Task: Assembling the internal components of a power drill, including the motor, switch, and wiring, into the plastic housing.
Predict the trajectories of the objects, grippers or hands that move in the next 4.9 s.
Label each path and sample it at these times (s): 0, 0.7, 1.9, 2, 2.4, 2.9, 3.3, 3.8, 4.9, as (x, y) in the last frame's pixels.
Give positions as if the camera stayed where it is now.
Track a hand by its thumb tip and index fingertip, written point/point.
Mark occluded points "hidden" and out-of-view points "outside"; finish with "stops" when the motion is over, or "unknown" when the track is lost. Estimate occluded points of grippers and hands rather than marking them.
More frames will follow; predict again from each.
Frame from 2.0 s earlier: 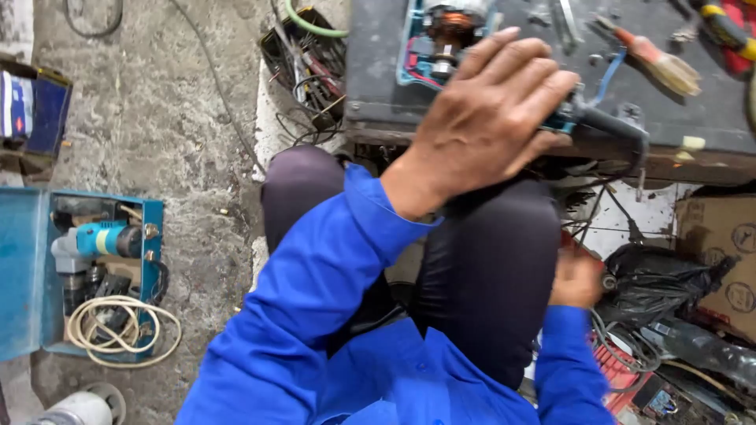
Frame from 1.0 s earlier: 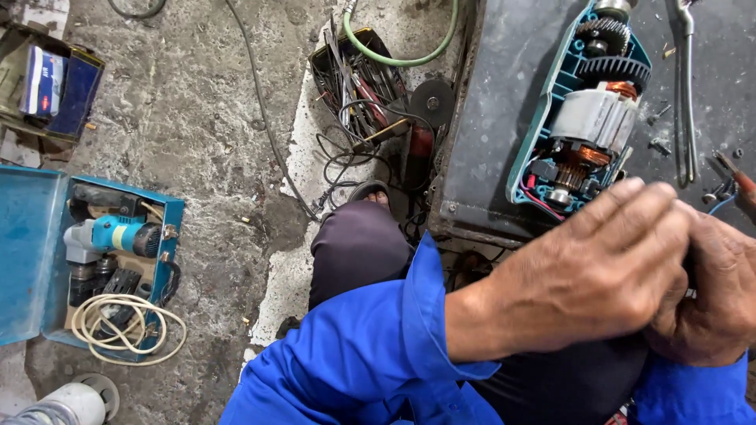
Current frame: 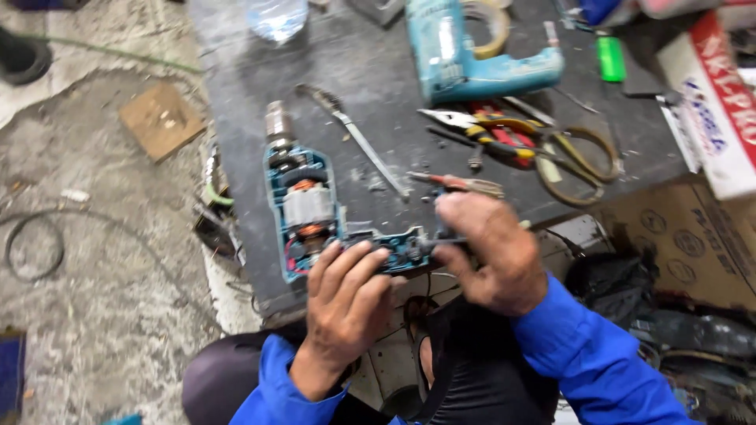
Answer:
small red-handled screwdriver: (458, 184) (458, 184) (458, 184) (458, 184) (458, 184) (458, 184) (458, 184) (453, 170) (481, 167)
open teal drill housing with motor: (310, 218) (306, 214) (296, 217) stops
left hand: (402, 284)/(390, 283) (411, 268)/(398, 272) (389, 263)/(393, 260) (387, 265)/(392, 260) (383, 268)/(391, 262) (388, 269)/(389, 259) (391, 267)/(393, 259) (394, 257)/(392, 259) (395, 257)/(395, 257)
right hand: (442, 245)/(445, 206) (753, 101)/outside (414, 258)/(406, 247) (409, 260)/(409, 250) (413, 268)/(403, 249) (406, 257)/(412, 251) (408, 252)/(419, 251) (459, 186)/(458, 180) (485, 176)/(489, 156)

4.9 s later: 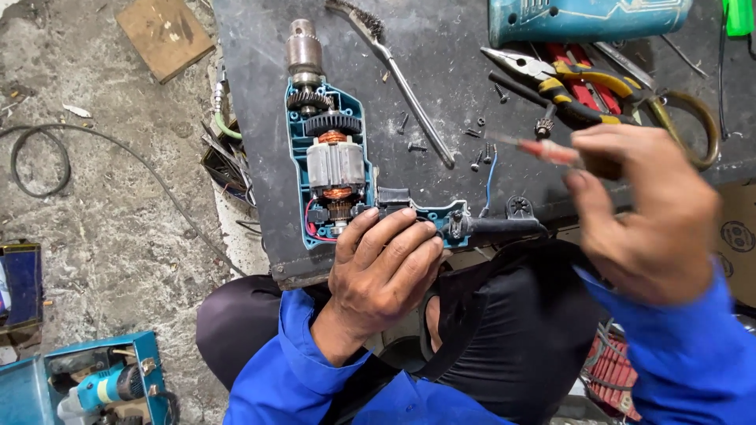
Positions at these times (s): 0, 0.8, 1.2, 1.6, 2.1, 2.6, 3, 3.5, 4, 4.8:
small red-handled screwdriver: (553, 152) (507, 242) (469, 241) hidden hidden hidden hidden hidden hidden hidden
left hand: (440, 245)/(439, 245) (456, 239)/(447, 229) (452, 239)/(446, 231) (447, 239)/(441, 210) (450, 246)/(444, 210) (443, 251)/(442, 215) (449, 245)/(446, 211) (447, 244)/(443, 212) (446, 244)/(441, 212) (444, 251)/(441, 212)
right hand: (566, 169)/(579, 145) (536, 258)/(526, 238) (514, 274)/(479, 239) (475, 279)/(491, 261) (494, 259)/(495, 238) (482, 258)/(485, 251) (508, 239)/(519, 255) (504, 235)/(525, 253) (479, 249)/(516, 241) (483, 234)/(507, 263)

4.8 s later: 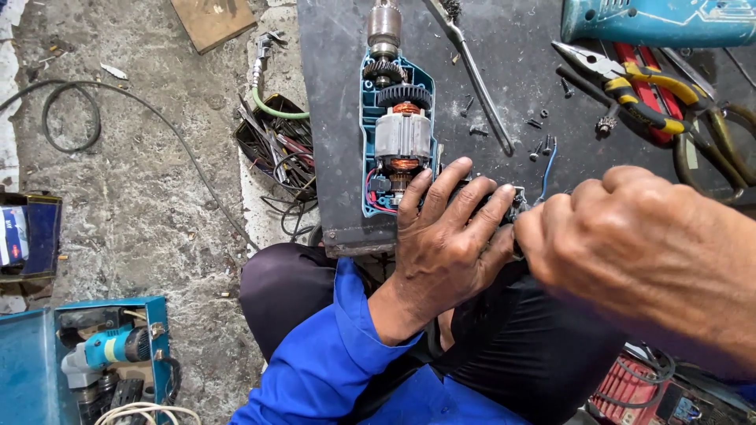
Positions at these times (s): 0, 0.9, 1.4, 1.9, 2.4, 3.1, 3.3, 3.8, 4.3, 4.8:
right hand: (552, 217)/(574, 247) (536, 249)/(560, 243) (554, 239)/(568, 239) (548, 230)/(582, 241) (534, 254)/(563, 239) (552, 229)/(585, 243) (539, 240)/(561, 232) (544, 240)/(561, 232) (540, 240)/(564, 232) (543, 234)/(563, 230)

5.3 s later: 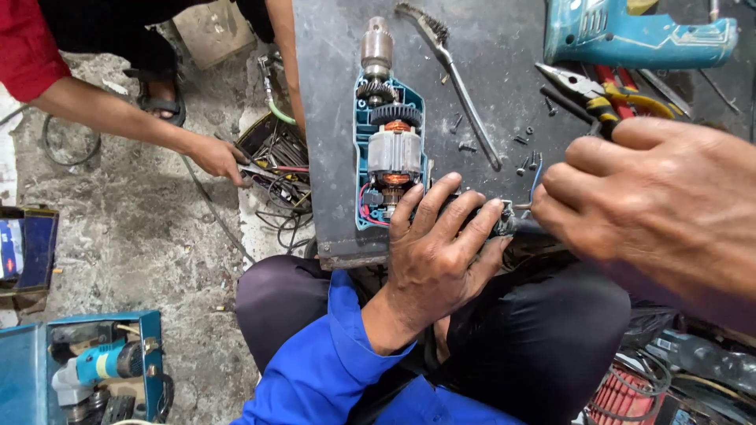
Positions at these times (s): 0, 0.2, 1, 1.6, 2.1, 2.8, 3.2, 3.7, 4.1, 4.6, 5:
right hand: (556, 205)/(563, 197) (549, 207)/(571, 208) (556, 240)/(566, 225) (533, 227)/(572, 237) (535, 214)/(572, 224) (540, 232)/(548, 228) (535, 217)/(571, 224) (540, 210)/(578, 228) (528, 209)/(574, 222) (530, 210)/(575, 228) (537, 214)/(573, 228)

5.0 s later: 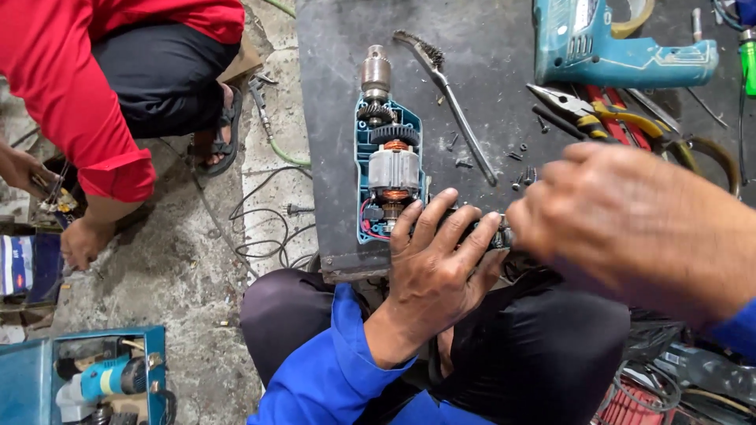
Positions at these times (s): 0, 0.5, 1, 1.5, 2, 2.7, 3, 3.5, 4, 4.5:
left hand: (504, 247)/(496, 219) (504, 248)/(496, 219) (506, 253)/(497, 218) (506, 256)/(485, 238) stops
right hand: (528, 231)/(563, 244) (517, 232)/(562, 241) (516, 235)/(544, 230) (536, 238)/(549, 245) (534, 234)/(562, 244) (545, 259)/(558, 261) (549, 261)/(567, 261) (531, 252)/(554, 277) (529, 281)/(557, 268) (538, 271)/(544, 273)

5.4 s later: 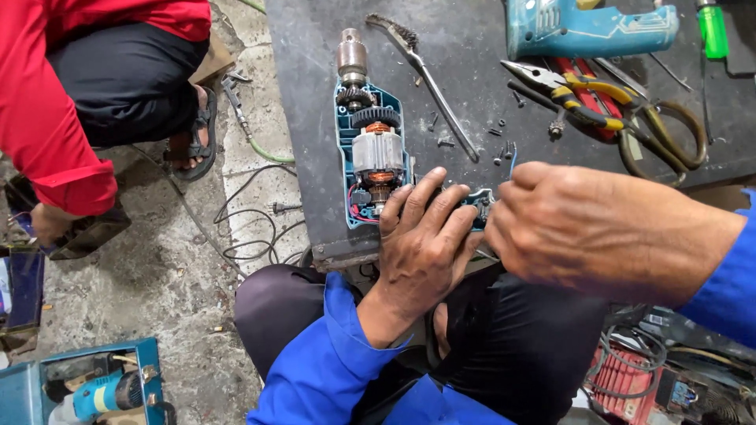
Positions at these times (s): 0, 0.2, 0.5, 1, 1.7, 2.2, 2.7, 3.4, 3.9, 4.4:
left hand: (479, 226)/(470, 216) (485, 225)/(470, 217) (486, 228)/(472, 214) (485, 226)/(468, 214) (482, 226)/(461, 219) (482, 226)/(455, 222) (483, 228)/(454, 221) (481, 225)/(461, 218) (481, 226)/(474, 215) (476, 224)/(473, 221)
right hand: (500, 240)/(528, 234) (510, 224)/(544, 225) (533, 221)/(532, 221) (515, 216)/(545, 227) (538, 214)/(556, 211) (543, 204)/(557, 207) (542, 201)/(565, 205) (549, 202)/(559, 209) (544, 212)/(542, 206) (514, 208)/(533, 209)

